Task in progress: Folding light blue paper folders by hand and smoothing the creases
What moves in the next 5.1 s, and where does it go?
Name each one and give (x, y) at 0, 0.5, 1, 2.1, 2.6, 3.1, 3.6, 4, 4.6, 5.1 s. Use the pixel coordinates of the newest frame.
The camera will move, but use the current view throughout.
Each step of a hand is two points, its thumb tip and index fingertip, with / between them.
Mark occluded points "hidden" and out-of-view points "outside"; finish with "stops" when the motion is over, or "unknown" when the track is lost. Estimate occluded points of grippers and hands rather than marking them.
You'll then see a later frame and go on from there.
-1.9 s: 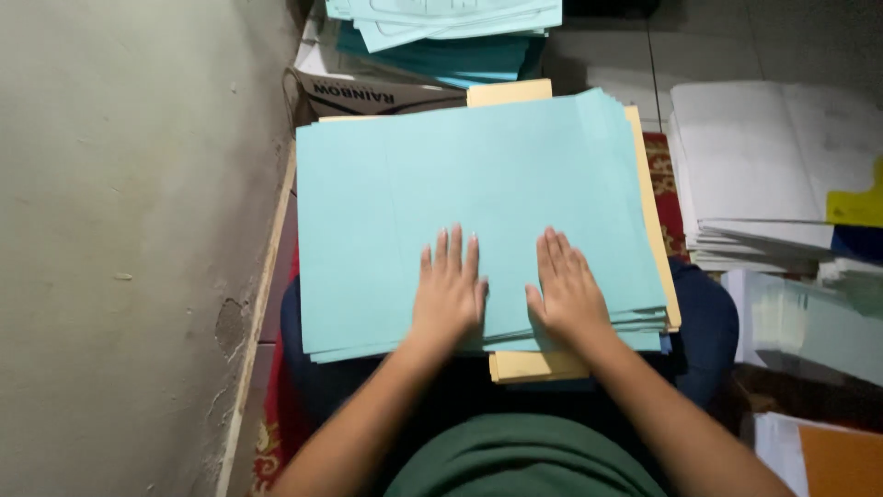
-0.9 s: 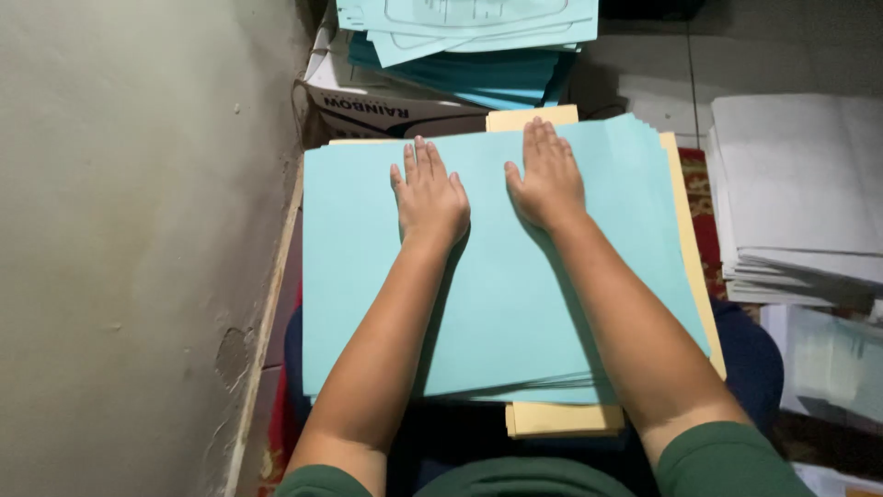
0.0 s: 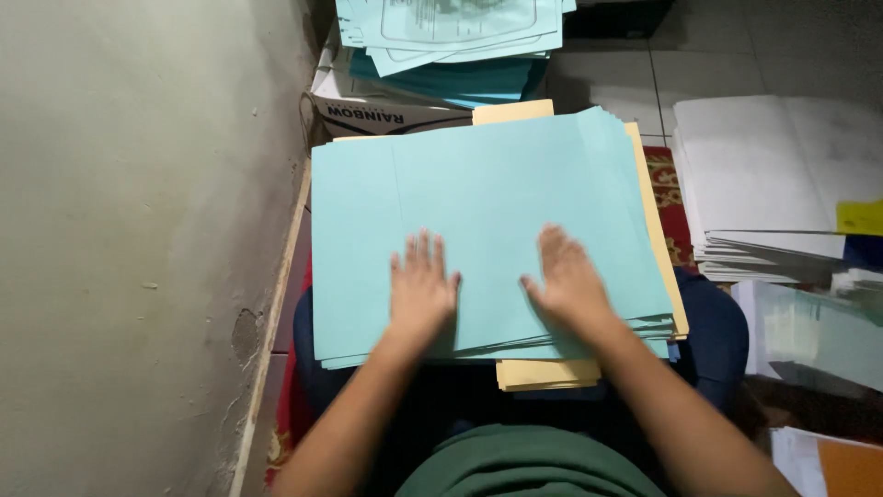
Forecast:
light blue printed paper folder: (490, 235) (480, 239) (486, 236) (481, 240) (469, 239) (508, 211) (442, 265) (472, 250) (505, 67) (448, 18)
left hand: (458, 274)/(437, 240) (464, 172)/(445, 145) (441, 192)/(419, 165) (455, 365)/(456, 298) (448, 344)/(457, 341) (467, 384)/(477, 362) (434, 315)/(461, 310) (474, 319)/(465, 361) (460, 239)/(463, 228) (457, 250)/(456, 229)
right hand: (521, 279)/(543, 233) (469, 182)/(484, 144) (502, 192)/(526, 159) (547, 234)/(546, 236) (561, 245)/(566, 234) (588, 252)/(572, 241) (509, 330)/(499, 305) (546, 312)/(521, 325) (526, 155)/(531, 151) (436, 103)/(438, 97)

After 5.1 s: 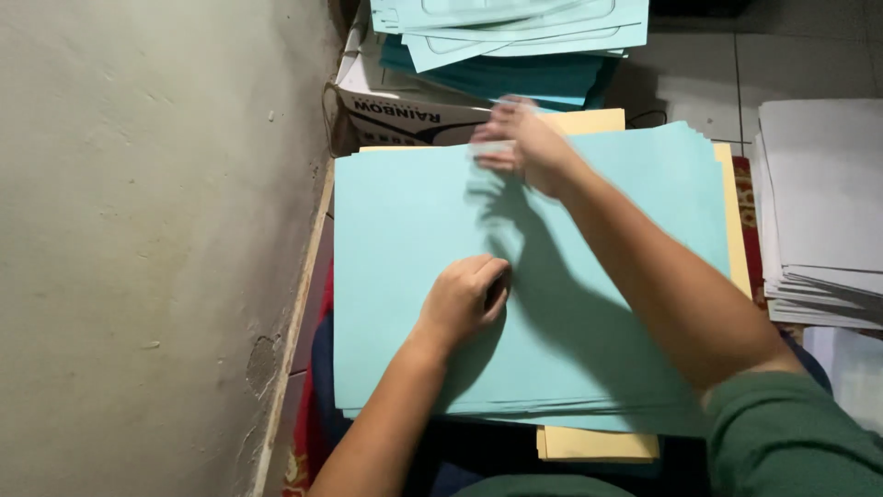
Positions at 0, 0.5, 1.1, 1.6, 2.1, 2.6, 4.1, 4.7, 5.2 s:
light blue printed paper folder: (521, 276) (541, 305) (587, 308) (563, 316) (511, 291) (475, 286) (530, 268) (498, 293) (468, 282)
left hand: (505, 292)/(506, 269) (500, 284)/(503, 271) (492, 277)/(498, 267) (529, 309)/(550, 289) (634, 281)/(634, 230) (625, 269)/(619, 215) (652, 185)/(633, 143) (632, 260)/(630, 215) (617, 289)/(624, 249)
right hand: (494, 117)/(495, 106) (678, 345)/(688, 319) (696, 348)/(721, 316) (693, 354)/(683, 311) (655, 374)/(642, 334) (653, 355)/(636, 302) (651, 380)/(652, 326) (649, 368)/(646, 315) (626, 186)/(624, 150)

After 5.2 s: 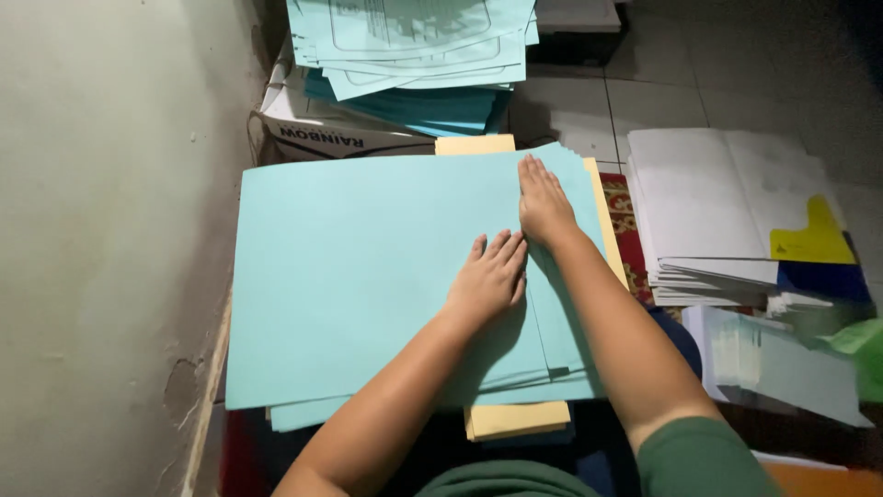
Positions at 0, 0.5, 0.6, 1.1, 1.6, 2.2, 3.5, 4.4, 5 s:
light blue printed paper folder: (389, 273) (393, 271) (394, 268) (393, 276) (400, 266) (385, 275) (460, 271) (465, 269) (457, 269)
left hand: (524, 277)/(525, 242) (513, 262)/(506, 224) (524, 270)/(517, 225) (532, 193)/(527, 159) (550, 307)/(555, 271) (510, 349)/(514, 317) (477, 300)/(483, 303) (409, 293)/(370, 263) (496, 249)/(470, 208)
right hand: (526, 193)/(521, 163) (534, 235)/(532, 201) (536, 269)/(534, 233) (548, 348)/(545, 297) (554, 326)/(543, 311) (556, 293)/(551, 297) (703, 277)/(701, 272) (510, 334)/(517, 287) (500, 367)/(504, 310)

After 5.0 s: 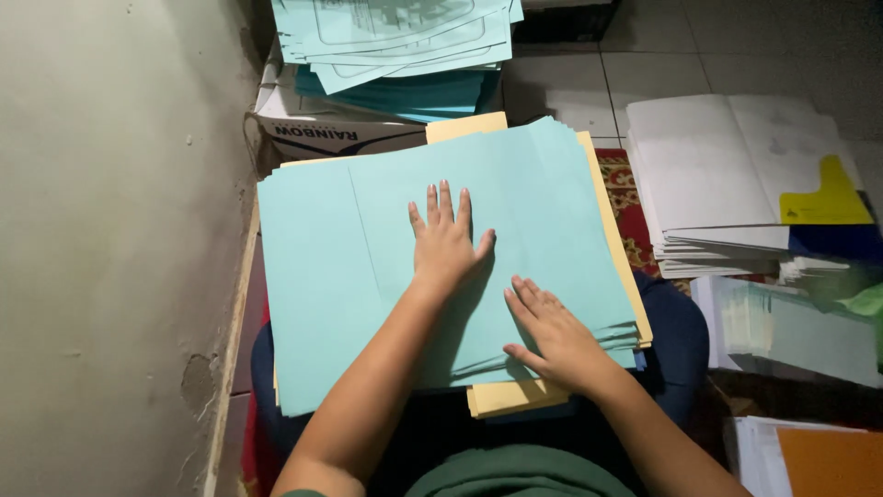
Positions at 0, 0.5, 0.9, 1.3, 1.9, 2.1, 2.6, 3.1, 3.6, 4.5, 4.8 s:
left hand: (492, 233)/(464, 194) (483, 229)/(469, 193) (486, 238)/(470, 203) (489, 244)/(475, 208) (486, 234)/(469, 197) (480, 237)/(461, 201) (470, 230)/(447, 196) (471, 229)/(450, 194) (437, 320)/(410, 278) (453, 284)/(429, 241) (463, 321)/(443, 274)
right hand: (503, 349)/(504, 293) (486, 247)/(489, 205) (537, 320)/(546, 294) (524, 329)/(524, 302) (519, 251)/(501, 214) (520, 318)/(505, 275) (477, 188)/(488, 151) (481, 260)/(499, 219) (484, 272)/(505, 229) (485, 272)/(507, 228) (481, 323)/(497, 270)

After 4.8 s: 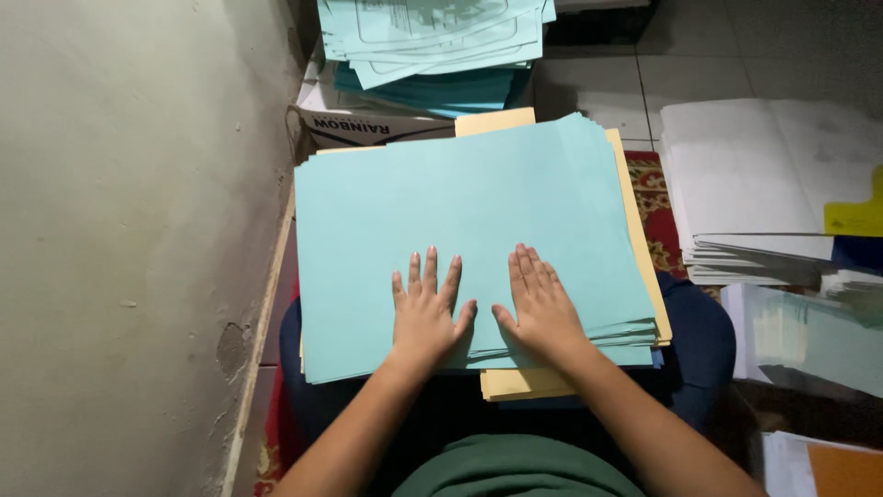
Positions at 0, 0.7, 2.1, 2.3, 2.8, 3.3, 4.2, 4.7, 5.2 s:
light blue printed paper folder: (481, 244) (474, 247) (471, 243) (469, 250) (477, 250) (479, 245) (466, 256) (471, 249) (474, 246)
left hand: (475, 304)/(458, 258) (472, 177)/(453, 149) (459, 193)/(419, 162) (449, 176)/(436, 146) (423, 219)/(399, 191) (470, 317)/(468, 276) (430, 165)/(412, 141) (409, 218)/(384, 190) (430, 282)/(403, 245)
right hand: (493, 308)/(511, 258) (480, 177)/(501, 140) (461, 197)/(482, 160) (454, 186)/(459, 148) (491, 202)/(511, 167) (473, 303)/(486, 262) (452, 173)/(463, 139) (493, 194)/(514, 160) (501, 261)/(524, 219)

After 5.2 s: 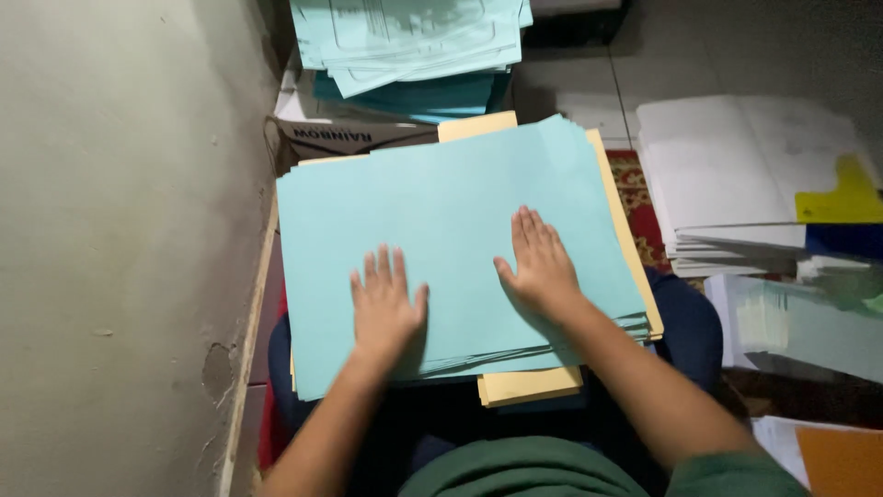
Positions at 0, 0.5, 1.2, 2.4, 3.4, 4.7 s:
left hand: (425, 287)/(396, 251) (437, 172)/(411, 149) (432, 224)/(408, 194) (466, 371)/(431, 301) (499, 387)/(471, 320) (382, 331)/(384, 334)
right hand: (495, 262)/(516, 220) (450, 184)/(465, 145) (475, 205)/(498, 170) (559, 264)/(545, 254) (558, 266)/(540, 271) (510, 298)/(487, 301)

